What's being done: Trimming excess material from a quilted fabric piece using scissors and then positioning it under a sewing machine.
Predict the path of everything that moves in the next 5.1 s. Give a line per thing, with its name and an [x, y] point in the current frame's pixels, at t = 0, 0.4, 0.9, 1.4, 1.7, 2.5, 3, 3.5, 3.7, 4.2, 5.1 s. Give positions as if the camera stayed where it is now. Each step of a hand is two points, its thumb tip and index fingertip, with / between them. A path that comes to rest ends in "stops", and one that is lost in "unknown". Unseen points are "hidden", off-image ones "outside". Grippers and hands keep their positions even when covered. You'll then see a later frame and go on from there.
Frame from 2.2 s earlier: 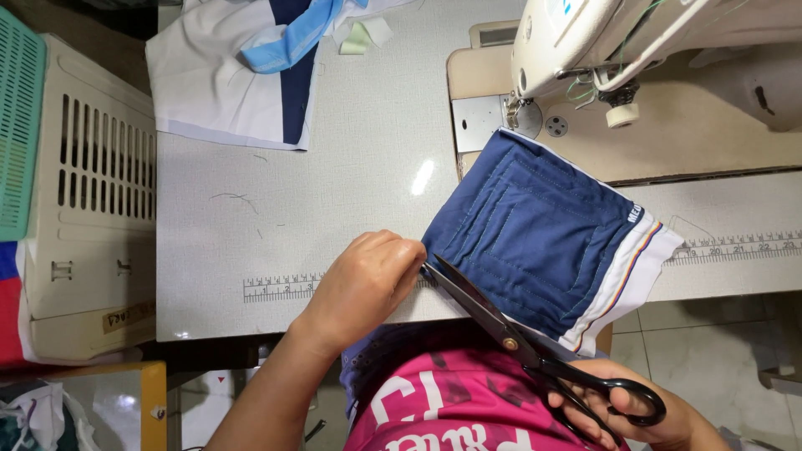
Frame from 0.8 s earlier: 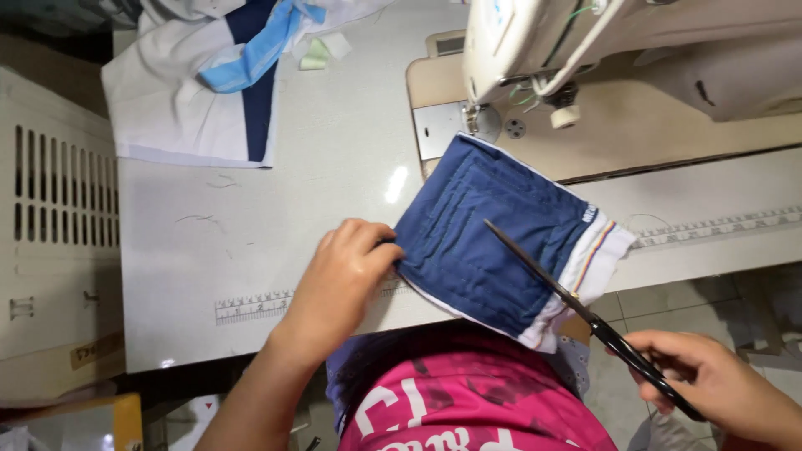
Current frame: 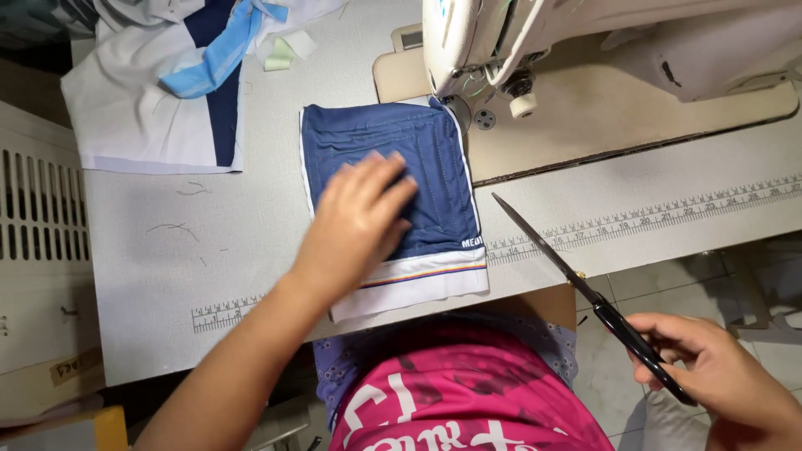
navy quilted fabric piece with striped white band: [393, 207] [390, 207] [389, 207] [384, 207] [385, 208] [384, 211] [383, 209] [383, 207] [382, 206] [386, 217] [409, 231]
large black tailor's scissors: [597, 301] [592, 312] [584, 325] [571, 339] [554, 334] [529, 326] [576, 324] [587, 338] [576, 342] [632, 267] [627, 108]
left hand: [411, 226]/[410, 188] [451, 258]/[450, 266] [448, 265]/[447, 267] [430, 283]/[430, 283] [430, 284]/[432, 284] [428, 290]/[431, 292] [178, 271]/[140, 247] [452, 282]/[440, 291] [446, 284]/[439, 293] [434, 292]/[415, 237] [304, 246]/[309, 225]
right hand: [639, 357]/[617, 329] [636, 386]/[614, 342] [637, 393]/[611, 361] [658, 376]/[595, 378] [638, 367]/[578, 372] [609, 359]/[558, 364] [661, 377]/[589, 363] [673, 394]/[603, 374] [657, 395]/[600, 380] [667, 341]/[658, 286] [556, 174]/[538, 155]

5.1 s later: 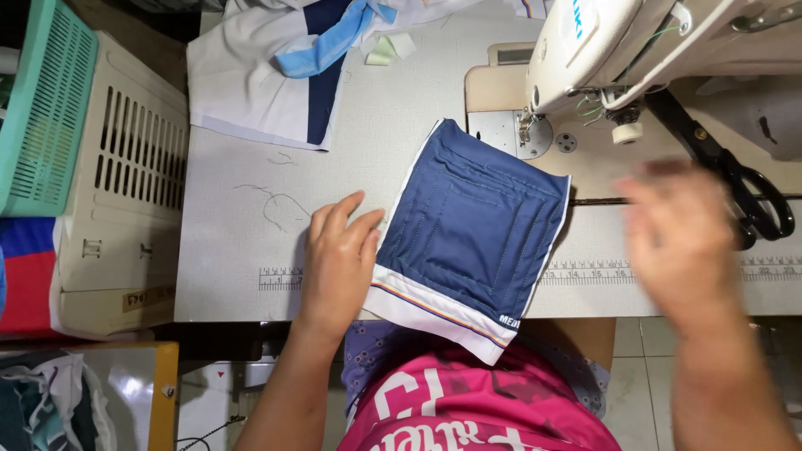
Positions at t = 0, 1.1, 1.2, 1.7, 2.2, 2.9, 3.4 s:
navy quilted fabric piece with striped white band: [466, 238] [503, 255] [500, 256] [508, 253] [504, 222] [497, 233] [503, 238]
left hand: [373, 232]/[381, 213] [505, 276]/[501, 212] [511, 283]/[501, 208] [442, 223]/[427, 204] [445, 296]/[456, 301] [476, 295]/[442, 198] [493, 271]/[473, 198]
right hand: [633, 208]/[619, 186] [537, 261]/[533, 217] [518, 256]/[526, 199] [562, 209]/[567, 157] [649, 276]/[627, 268] [530, 246]/[559, 183] [500, 260]/[514, 204]

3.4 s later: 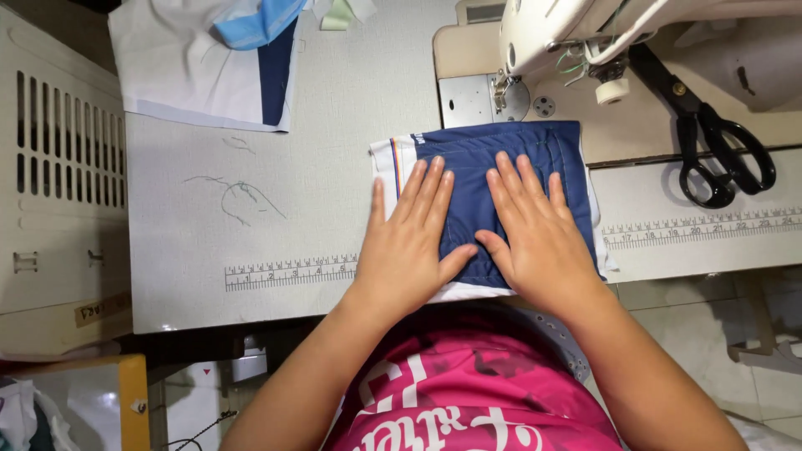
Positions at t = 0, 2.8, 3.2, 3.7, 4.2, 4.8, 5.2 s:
navy quilted fabric piece with striped white band: [482, 210] [509, 222] stops
left hand: [474, 247]/[448, 171] [422, 350]/[453, 333] [617, 15]/outside [559, 104]/[550, 93] [547, 78]/[544, 74] [576, 52]/[537, 48] [516, 67]/[495, 51]
right hand: [481, 234]/[491, 174] [599, 96]/[597, 70] [595, 109]/[591, 78] [613, 83]/[606, 72] [602, 81]/[599, 72] [625, 88]/[616, 73] [622, 89]/[609, 78]

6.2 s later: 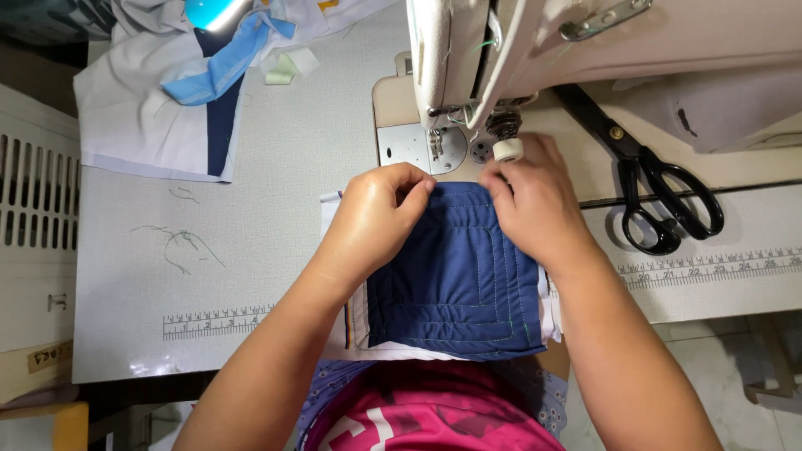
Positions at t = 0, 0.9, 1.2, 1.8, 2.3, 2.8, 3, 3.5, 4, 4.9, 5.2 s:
left hand: [426, 183]/[429, 184] [402, 166]/[402, 165] [340, 119]/[346, 109] [365, 151]/[361, 117] [447, 123]/[412, 118] [425, 144]/[419, 156] [416, 191]/[415, 202] [419, 278]/[405, 300] [432, 319]/[449, 295] [489, 279]/[485, 260] [461, 242]/[452, 244]
right hand: [483, 178]/[489, 173] [434, 229]/[441, 232] [455, 199]/[450, 200] [457, 195]/[451, 195] [467, 195]/[459, 190] [463, 192]/[457, 192] [460, 195]/[452, 195] [455, 214]/[450, 206] [440, 273]/[447, 278] [509, 276]/[524, 275] [578, 239]/[576, 235]

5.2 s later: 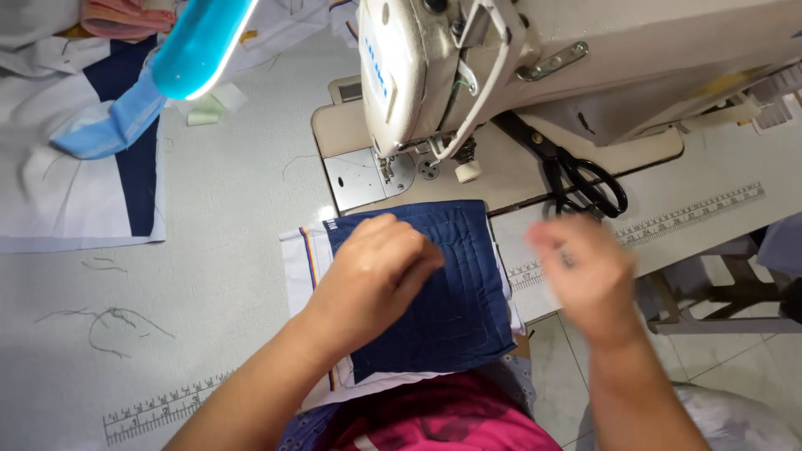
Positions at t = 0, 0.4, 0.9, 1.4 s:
large black tailor's scissors: [553, 155] [562, 186] [526, 372] [491, 315]
left hand: [438, 260]/[431, 264] [398, 236]/[393, 234] [399, 229]/[392, 232] [413, 251]/[403, 253]
right hand: [532, 236]/[531, 233] [581, 243]/[582, 217] [600, 410]/[534, 403] [591, 374]/[500, 375]

